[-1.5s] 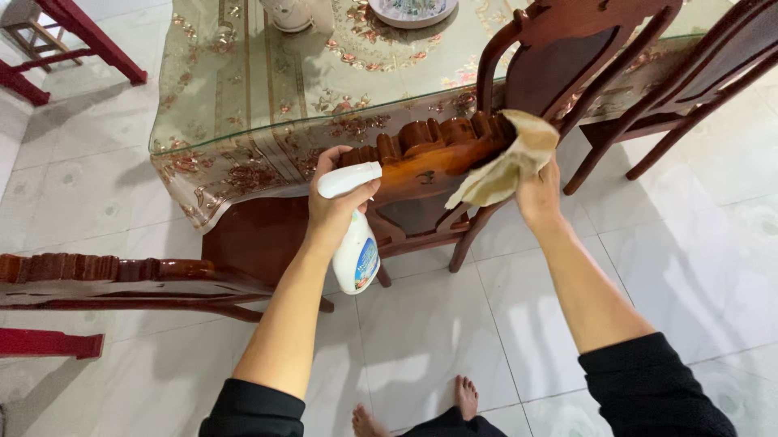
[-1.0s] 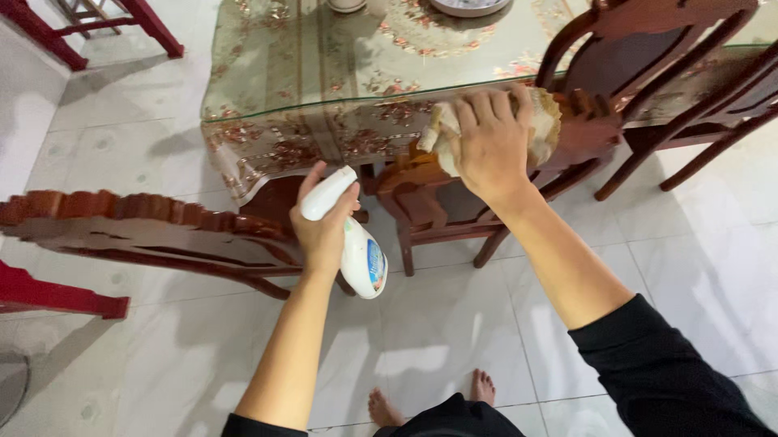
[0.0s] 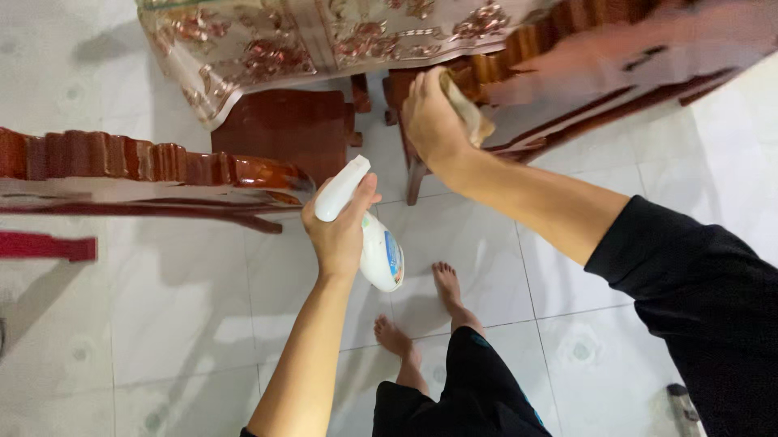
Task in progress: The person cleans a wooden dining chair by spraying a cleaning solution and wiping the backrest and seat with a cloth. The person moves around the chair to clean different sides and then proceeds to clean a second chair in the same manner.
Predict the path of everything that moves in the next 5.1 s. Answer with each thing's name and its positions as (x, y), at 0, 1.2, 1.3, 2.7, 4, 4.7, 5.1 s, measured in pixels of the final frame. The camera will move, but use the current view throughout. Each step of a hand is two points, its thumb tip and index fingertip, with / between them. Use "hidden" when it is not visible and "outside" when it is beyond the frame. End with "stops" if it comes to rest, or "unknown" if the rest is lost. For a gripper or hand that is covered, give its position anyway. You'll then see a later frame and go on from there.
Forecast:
white spray bottle: (372, 235) (361, 239) (362, 241) (376, 240) (381, 249) (460, 315) (601, 272)
beige cleaning cloth: (463, 112) (448, 159) (448, 165) (424, 183) (420, 172) (532, 136) (682, 84)
left hand: (372, 177)/(366, 172) (357, 197)/(351, 199) (356, 202)/(351, 205) (374, 204)/(370, 204) (365, 210)/(330, 205) (461, 279)/(418, 268) (623, 242)/(590, 203)
right hand: (435, 122)/(426, 87) (449, 156)/(433, 151) (441, 165)/(424, 158) (432, 144)/(418, 149) (426, 126)/(411, 130) (581, 105)/(531, 101) (742, 72)/(699, 57)

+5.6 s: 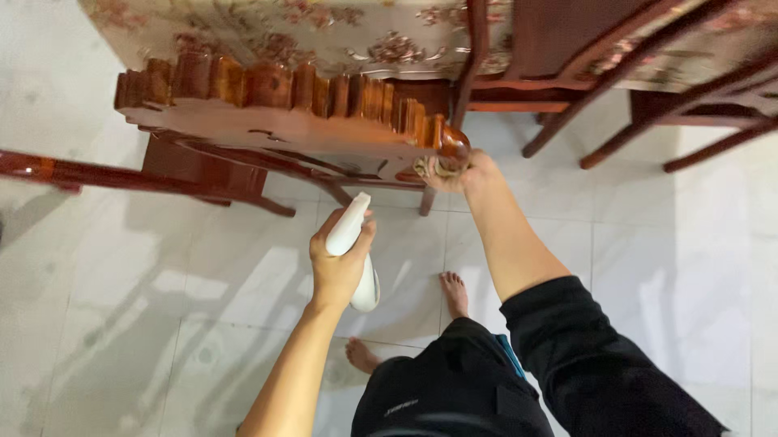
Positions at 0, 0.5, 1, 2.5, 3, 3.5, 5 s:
white spray bottle: (360, 261) (357, 276) (372, 275) (318, 316) (303, 307) (294, 304) (172, 336)
beige cleaning cloth: (441, 168) (436, 188) (419, 180) (438, 143) (429, 119) (391, 130) (213, 76)
left hand: (371, 224)/(366, 215) (361, 241)/(360, 235) (372, 245)/(370, 239) (316, 275)/(315, 267) (300, 263)/(297, 255) (284, 260)/(280, 252) (156, 287)/(155, 278)
right hand: (453, 145)/(427, 152) (439, 161)/(423, 155) (420, 174)/(410, 173) (436, 150)/(432, 123) (433, 124)/(429, 123) (378, 135)/(390, 63) (216, 111)/(199, 26)

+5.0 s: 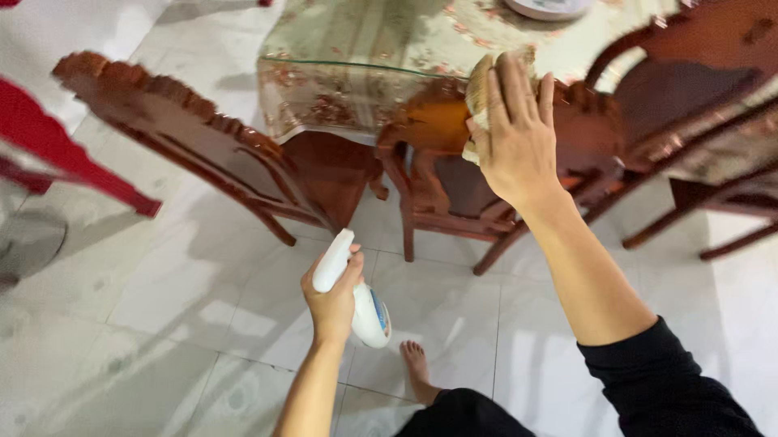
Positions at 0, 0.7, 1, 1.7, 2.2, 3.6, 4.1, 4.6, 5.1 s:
white spray bottle: (361, 300) (185, 246) (108, 240) (95, 214) (57, 147) (68, 161) (34, 171) (60, 172) (63, 189)
beige cleaning cloth: (490, 100) (199, 90) (145, 81) (170, 93) (131, 89) (130, 125) (165, 130) (131, 163) (138, 142)
left hand: (360, 255)/(357, 249) (166, 211)/(160, 206) (82, 196)/(90, 187) (90, 170)/(99, 168) (49, 97)/(59, 98) (92, 129)/(99, 129) (66, 140)/(68, 144) (89, 146)/(97, 149) (94, 164)/(108, 161)
right hand: (478, 122)/(499, 70) (192, 82)/(201, 49) (138, 117)/(140, 52) (181, 95)/(165, 42) (147, 101)/(122, 46) (123, 148)/(123, 113) (150, 160)/(160, 131) (142, 177)/(128, 151) (139, 145)/(128, 140)

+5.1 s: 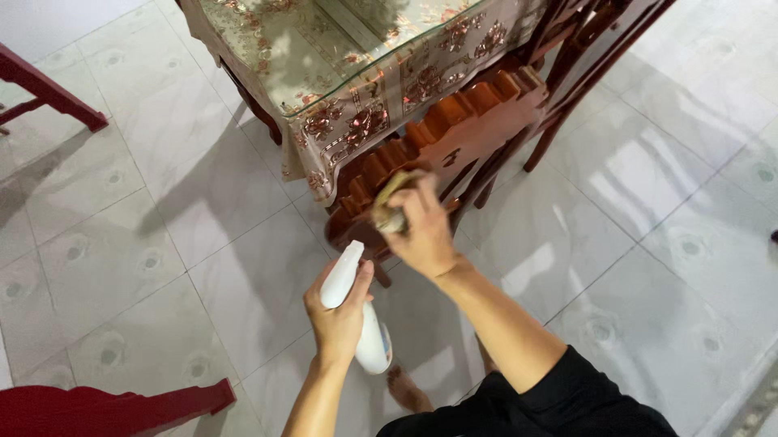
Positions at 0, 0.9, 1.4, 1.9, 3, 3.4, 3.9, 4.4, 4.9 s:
white spray bottle: (363, 318) (468, 234) (445, 249) (374, 348) (344, 348) (388, 311) (425, 260) (469, 212) (484, 214)
beige cleaning cloth: (395, 204) (577, 122) (452, 149) (449, 141) (363, 214) (404, 192) (487, 117) (449, 118) (481, 98)
left hand: (370, 265)/(366, 258) (470, 177)/(461, 176) (430, 200)/(425, 205) (340, 307)/(339, 310) (337, 297)/(336, 303) (377, 263)/(371, 263) (408, 216)/(404, 220) (456, 172)/(445, 158) (474, 174)/(458, 158)
right hand: (382, 215)/(398, 203) (574, 129)/(588, 116) (440, 171)/(455, 140) (443, 147)/(458, 129) (381, 227)/(374, 206) (404, 207)/(409, 194) (469, 131)/(480, 109) (461, 139)/(452, 84) (482, 121)/(493, 54)

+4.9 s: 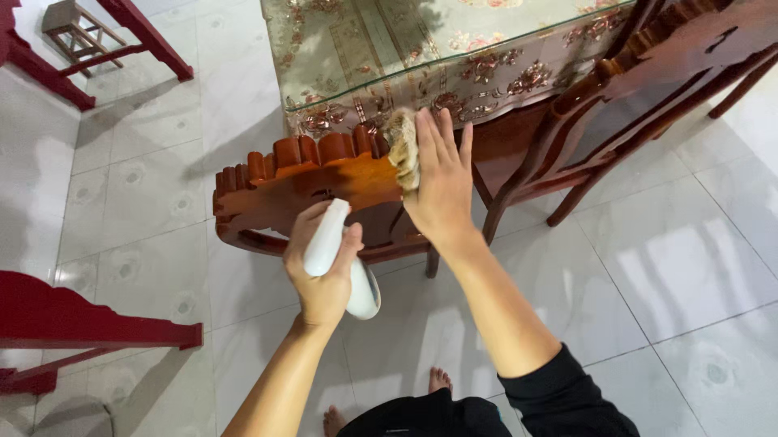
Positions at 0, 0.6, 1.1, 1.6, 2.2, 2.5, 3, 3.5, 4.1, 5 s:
white spray bottle: (351, 269) (398, 267) (396, 266) (377, 271) (383, 280) (388, 279) (388, 277) (391, 266) (373, 262) (356, 280)
beige cleaning cloth: (405, 149) (440, 153) (450, 187) (445, 194) (469, 168) (455, 170) (462, 193) (454, 206) (460, 204) (453, 190)
left hand: (358, 226)/(343, 205) (413, 228)/(406, 211) (414, 231)/(408, 214) (394, 237)/(388, 224) (399, 241)/(393, 227) (404, 239)/(398, 230) (403, 239)/(396, 224) (401, 235)/(395, 213) (377, 230)/(374, 205) (377, 244)/(377, 231)
right hand: (408, 172)/(420, 108) (442, 197)/(447, 127) (446, 210)/(458, 160) (438, 188)/(449, 149) (487, 157)/(472, 131) (454, 199)/(443, 137) (439, 191)/(469, 169) (435, 204)/(455, 185) (447, 213)/(460, 187) (465, 209)/(452, 171)

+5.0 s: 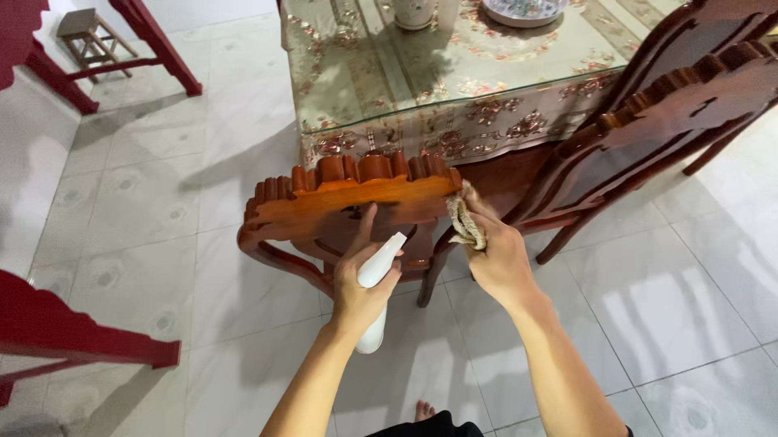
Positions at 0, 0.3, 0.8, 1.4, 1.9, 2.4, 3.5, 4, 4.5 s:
white spray bottle: (372, 300) (371, 297) (368, 299) (338, 304) (259, 322) (217, 344) (182, 404) (237, 314) (240, 296)
beige cleaning cloth: (464, 222) (453, 164) (459, 171) (431, 160) (414, 157) (348, 169) (292, 242) (323, 276) (293, 279)
left hand: (394, 266)/(396, 255) (389, 265)/(392, 253) (390, 261)/(390, 251) (355, 266)/(357, 243) (272, 274)/(274, 252) (230, 291)/(233, 271) (196, 363)/(200, 345) (254, 277)/(254, 253) (267, 264)/(285, 246)
right hand: (474, 240)/(465, 205) (465, 181)/(461, 133) (469, 199)/(453, 154) (452, 194)/(441, 134) (399, 186)/(399, 130) (331, 206)/(325, 157) (300, 287)/(287, 258) (335, 280)/(338, 260) (317, 251)/(298, 247)

